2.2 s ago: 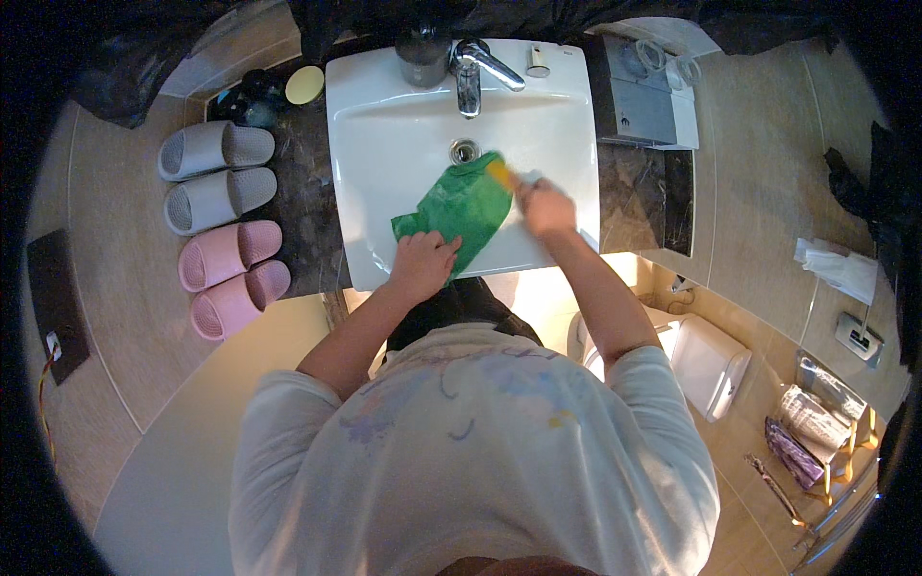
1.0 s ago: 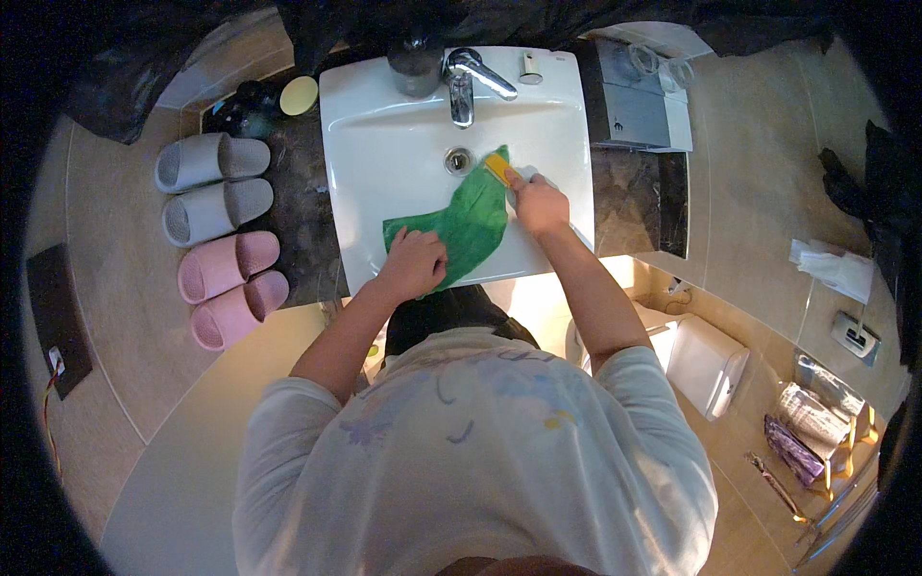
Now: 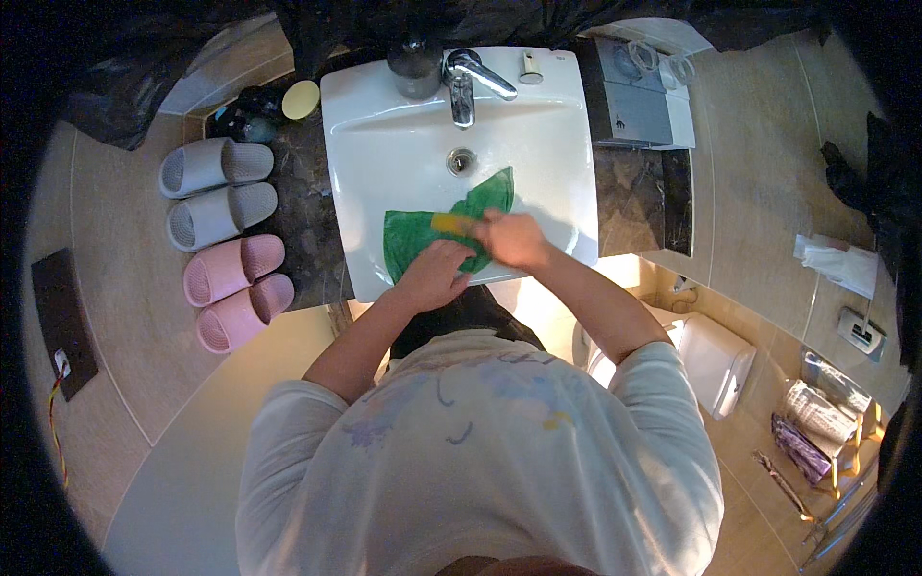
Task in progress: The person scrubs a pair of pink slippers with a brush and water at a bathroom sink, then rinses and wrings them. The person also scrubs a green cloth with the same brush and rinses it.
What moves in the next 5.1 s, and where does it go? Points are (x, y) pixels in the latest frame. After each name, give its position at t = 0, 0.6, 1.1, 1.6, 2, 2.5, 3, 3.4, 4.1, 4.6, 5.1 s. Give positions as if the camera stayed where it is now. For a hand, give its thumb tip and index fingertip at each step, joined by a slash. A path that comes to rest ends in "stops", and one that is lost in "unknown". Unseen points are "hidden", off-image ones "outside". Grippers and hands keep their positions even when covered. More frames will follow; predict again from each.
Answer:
green cloth: (449, 225) (445, 226) (439, 226) (441, 229) (442, 229) (446, 231) (445, 220) (467, 209) (472, 212) (479, 213) (480, 192)
yellow scrub brush: (461, 225) (495, 196) (461, 207) (460, 235) (468, 231) (503, 178) (460, 208) (472, 184) (461, 214) (511, 168) (535, 164)
left hand: (462, 274)/(469, 261) (448, 240)/(443, 230) (443, 253)/(443, 251) (445, 260)/(445, 256) (447, 261)/(447, 257) (443, 267)/(447, 249) (469, 273)/(476, 245) (473, 300)/(466, 251) (458, 283)/(460, 264) (455, 269)/(462, 260) (452, 211)/(456, 197)
right hand: (491, 232)/(475, 220) (507, 213)/(499, 194) (489, 221)/(470, 205) (482, 244)/(466, 235) (493, 242)/(474, 232) (518, 195)/(507, 179) (484, 227)/(466, 208) (489, 201)/(476, 189) (483, 227)/(466, 217) (518, 183)/(510, 174) (541, 183)/(540, 166)

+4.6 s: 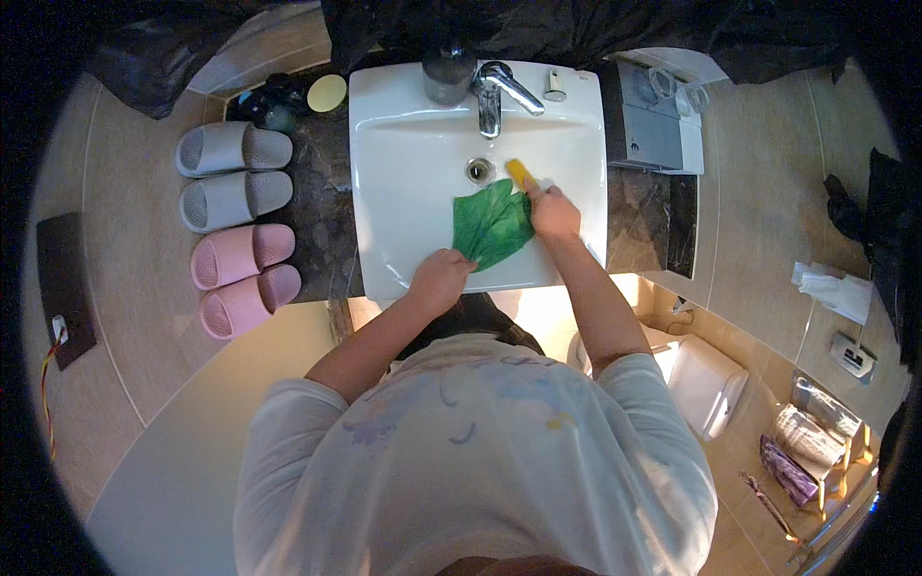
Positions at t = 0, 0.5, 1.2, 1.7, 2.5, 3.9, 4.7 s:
green cloth: (491, 222) (499, 202) (463, 212) (460, 221) (467, 223) (487, 225) (492, 222)
yellow scrub brush: (524, 180) (549, 178) (514, 206) (491, 204) (459, 213) (529, 201) (522, 228)
left hand: (464, 274)/(471, 267) (467, 218)/(471, 204) (456, 282)/(458, 264) (444, 282)/(457, 274) (441, 283)/(456, 275) (444, 276)/(456, 272) (461, 261)/(463, 258)
right hand: (531, 195)/(523, 186) (554, 197)/(553, 181) (525, 228)/(521, 212) (512, 226)/(495, 206) (487, 230)/(468, 218) (538, 217)/(534, 207) (537, 248)/(528, 226)

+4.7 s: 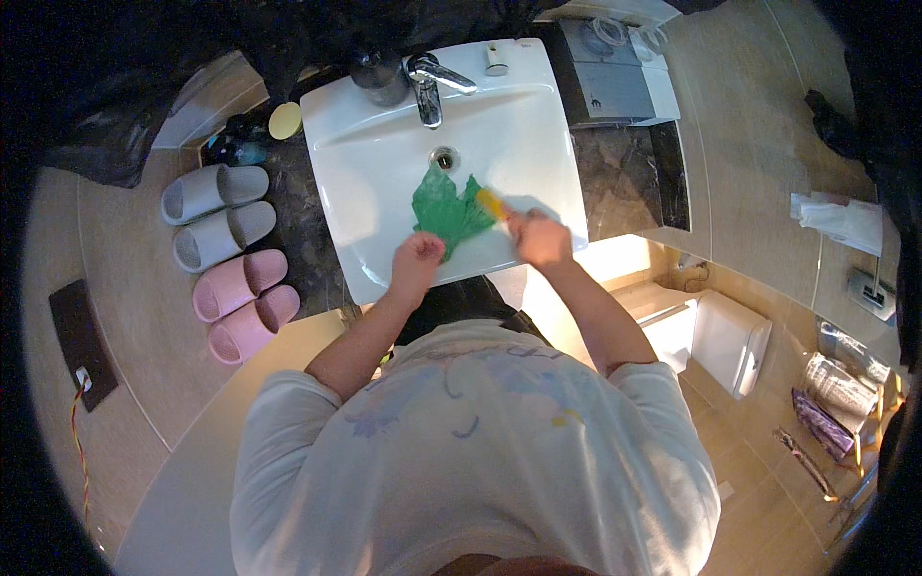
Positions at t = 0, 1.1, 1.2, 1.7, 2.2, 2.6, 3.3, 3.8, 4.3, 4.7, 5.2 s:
green cloth: (451, 210) (417, 205) (419, 198) (424, 199) (426, 198) (432, 195) (431, 177) stops
yellow scrub brush: (498, 209) (465, 188) (441, 232) (460, 177) (472, 185) (495, 179) (504, 97) (456, 169) (455, 162) (445, 161) (450, 183)
left hand: (442, 253)/(443, 249) (431, 271)/(430, 248) (432, 270)/(433, 246) (425, 274)/(436, 252) (428, 267)/(436, 250) (428, 262)/(432, 247) (438, 181)/(443, 173) (433, 146)/(447, 147) (445, 137)/(456, 135) (426, 136)/(439, 129) (416, 143)/(432, 141)
right hand: (516, 227)/(504, 206) (479, 203)/(471, 196) (463, 238)/(448, 235) (475, 189)/(464, 180) (488, 201)/(472, 188) (506, 194)/(508, 177) (486, 100)/(473, 101) (448, 175)/(445, 195) (450, 170)/(454, 171) (444, 139)/(439, 146) (422, 144)/(431, 130)

